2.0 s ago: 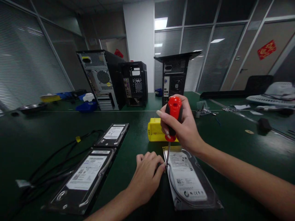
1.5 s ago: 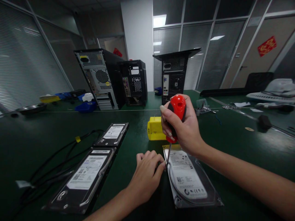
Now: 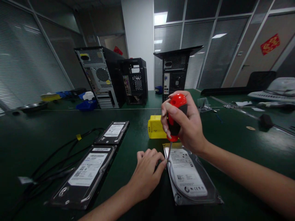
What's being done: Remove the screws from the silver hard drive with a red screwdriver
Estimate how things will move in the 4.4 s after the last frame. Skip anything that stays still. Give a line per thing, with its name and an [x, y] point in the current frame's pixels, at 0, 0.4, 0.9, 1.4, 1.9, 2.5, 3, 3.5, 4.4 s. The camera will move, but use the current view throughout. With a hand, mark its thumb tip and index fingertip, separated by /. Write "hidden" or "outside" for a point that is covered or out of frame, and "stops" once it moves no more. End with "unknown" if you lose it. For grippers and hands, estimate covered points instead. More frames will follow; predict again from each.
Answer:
right hand: [168, 107]/[174, 100] [175, 99]/[165, 97] [173, 99]/[167, 96] [172, 101]/[170, 97] [166, 104]/[170, 100] [168, 102]/[173, 101] [174, 98]/[172, 98] [175, 97]/[166, 97] [166, 103]/[172, 100]

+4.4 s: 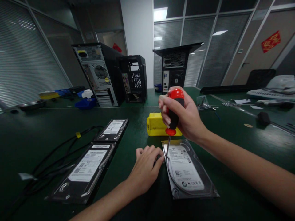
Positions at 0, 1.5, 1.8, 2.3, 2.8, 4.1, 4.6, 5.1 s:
left hand: [164, 157]/[163, 162] [164, 156]/[163, 162] [164, 156]/[163, 162] [163, 155]/[163, 162] [163, 156]/[163, 162] [162, 155]/[163, 160] [162, 155]/[162, 152] [170, 166]/[166, 160]
right hand: [164, 99]/[170, 97] [163, 102]/[163, 99] [163, 102]/[164, 101] [170, 96]/[162, 98] [166, 101]/[165, 91] [170, 97]/[167, 96] [165, 101]/[165, 95] [164, 106]/[165, 99]

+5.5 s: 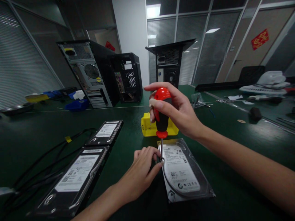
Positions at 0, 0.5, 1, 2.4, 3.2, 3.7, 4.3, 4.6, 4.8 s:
right hand: [152, 104]/[148, 92] [164, 90]/[156, 89] [160, 94]/[162, 98] [183, 84]/[153, 104] [176, 86]/[164, 121] [177, 86]/[155, 111] [175, 88]/[154, 106] [166, 93]/[158, 104] [172, 91]/[149, 104]

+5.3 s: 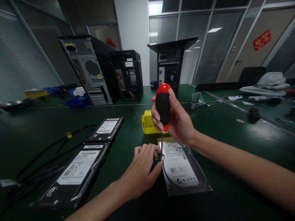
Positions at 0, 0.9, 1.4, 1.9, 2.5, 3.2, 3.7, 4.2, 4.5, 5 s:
right hand: [171, 90]/[154, 102] [173, 89]/[150, 105] [169, 95]/[152, 101] [161, 100]/[161, 104] [167, 97]/[164, 105] [169, 97]/[165, 106] [171, 98]/[160, 102] [173, 95]/[153, 99] [161, 100]/[163, 99] [159, 101]/[159, 103]

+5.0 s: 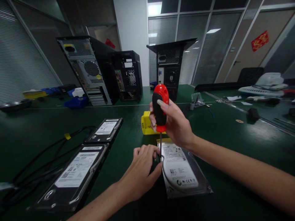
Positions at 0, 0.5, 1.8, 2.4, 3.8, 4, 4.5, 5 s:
right hand: [158, 102]/[158, 104] [157, 103]/[163, 103] [162, 100]/[166, 103] [163, 100]/[165, 103] [170, 99]/[159, 99] [172, 97]/[152, 98] [164, 99]/[164, 103] [163, 101]/[164, 102]

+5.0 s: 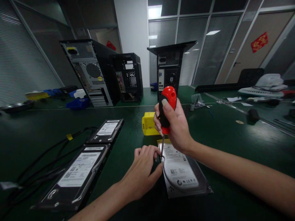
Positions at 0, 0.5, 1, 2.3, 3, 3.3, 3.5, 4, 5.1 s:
red and black screwdriver: [167, 116] [167, 115] [168, 115] [168, 115] [167, 116] [167, 116] [166, 116] [220, 104] [179, 109]
right hand: [163, 103]/[165, 103] [174, 98]/[160, 101] [176, 98]/[160, 100] [175, 98]/[160, 101] [174, 100]/[159, 101] [174, 99]/[159, 101] [173, 99]/[158, 101] [238, 83]/[225, 84] [173, 106]/[174, 90]

